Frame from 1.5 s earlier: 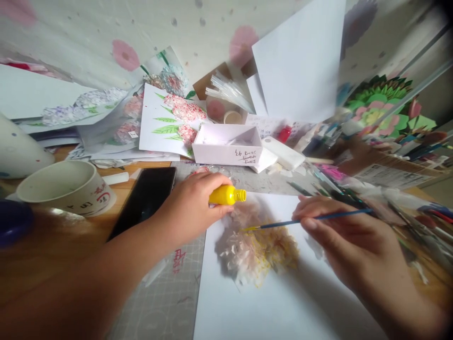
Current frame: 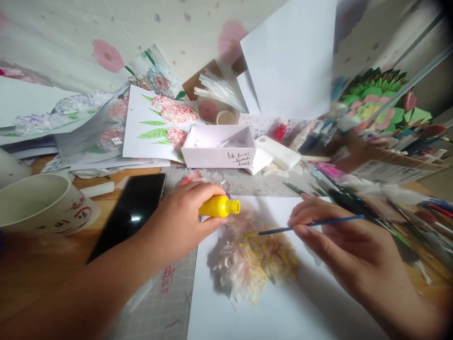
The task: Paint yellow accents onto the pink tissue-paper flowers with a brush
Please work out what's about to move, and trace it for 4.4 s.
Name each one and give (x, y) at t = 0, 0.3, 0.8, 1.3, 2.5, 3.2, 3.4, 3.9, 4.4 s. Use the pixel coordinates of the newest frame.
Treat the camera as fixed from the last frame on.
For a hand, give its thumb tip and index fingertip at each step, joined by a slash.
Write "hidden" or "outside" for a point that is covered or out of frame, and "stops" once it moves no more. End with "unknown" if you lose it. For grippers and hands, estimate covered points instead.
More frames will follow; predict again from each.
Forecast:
thin blue paintbrush: (306, 226) (305, 225) (307, 224) (304, 225) (297, 233) (287, 231) (287, 228) (294, 230) (287, 239)
right hand: (293, 228)/(296, 235) (294, 227)/(297, 235) (293, 229)/(294, 235) (288, 231)/(289, 235) (288, 241)/(288, 243) (272, 236)/(272, 237) (275, 234)/(275, 235) (284, 237)/(282, 236) (273, 248)/(272, 249)

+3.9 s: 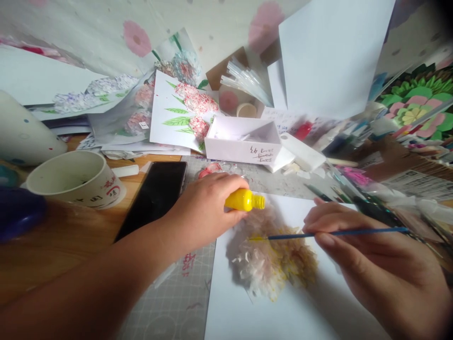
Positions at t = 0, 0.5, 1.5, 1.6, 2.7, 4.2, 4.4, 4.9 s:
thin blue paintbrush: (328, 233) (322, 241) (326, 244) (322, 242) outside (323, 242) stops
left hand: (242, 207)/(245, 198) (240, 206)/(246, 196) (240, 206)/(246, 196) (241, 206)/(246, 195) (248, 218)/(254, 203) (249, 211)/(252, 196) stops
right hand: (316, 239)/(313, 238) (304, 248)/(303, 250) (314, 248)/(311, 245) (314, 250)/(311, 247) (436, 248)/(444, 245) (312, 243)/(314, 242) (317, 242)/(317, 241) (320, 238)/(321, 239)

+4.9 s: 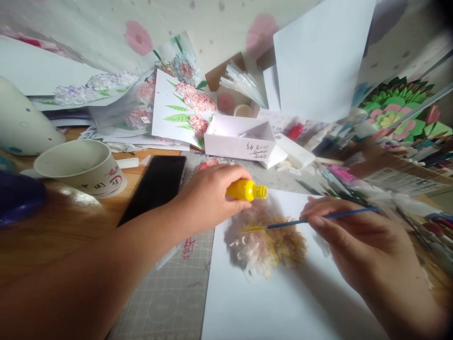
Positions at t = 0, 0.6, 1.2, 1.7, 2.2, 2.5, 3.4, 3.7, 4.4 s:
thin blue paintbrush: (311, 219) (315, 238) (314, 241) (327, 238) (333, 247) (332, 250) (331, 238) (331, 242) (330, 248)
right hand: (308, 218)/(308, 219) (297, 241)/(294, 243) (296, 245)/(290, 248) (309, 243)/(309, 249) (309, 251)/(306, 254) (312, 255)/(308, 257) (315, 240)/(315, 246) (313, 244)/(315, 250) (315, 252)/(315, 257)

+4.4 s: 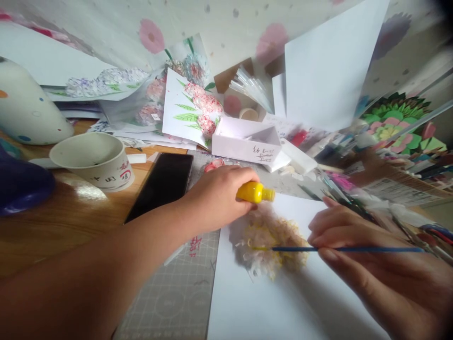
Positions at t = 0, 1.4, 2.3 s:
small yellow paint bottle: (254, 193) (253, 193) (245, 180)
thin blue paintbrush: (338, 249) (338, 246) outside
left hand: (250, 201)/(257, 191) (248, 201)/(255, 192) (256, 194)/(250, 177)

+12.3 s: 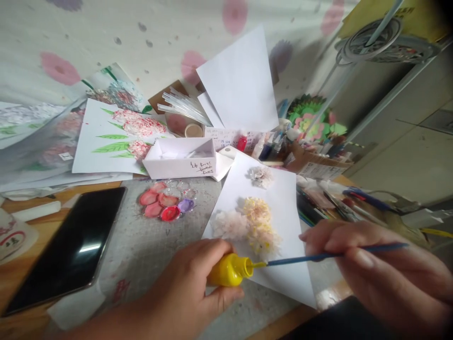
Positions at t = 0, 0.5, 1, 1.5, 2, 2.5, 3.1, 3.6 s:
thin blue paintbrush: (319, 243) (324, 253) (319, 222) (308, 226) (313, 227) (310, 231) (311, 237) (315, 239)

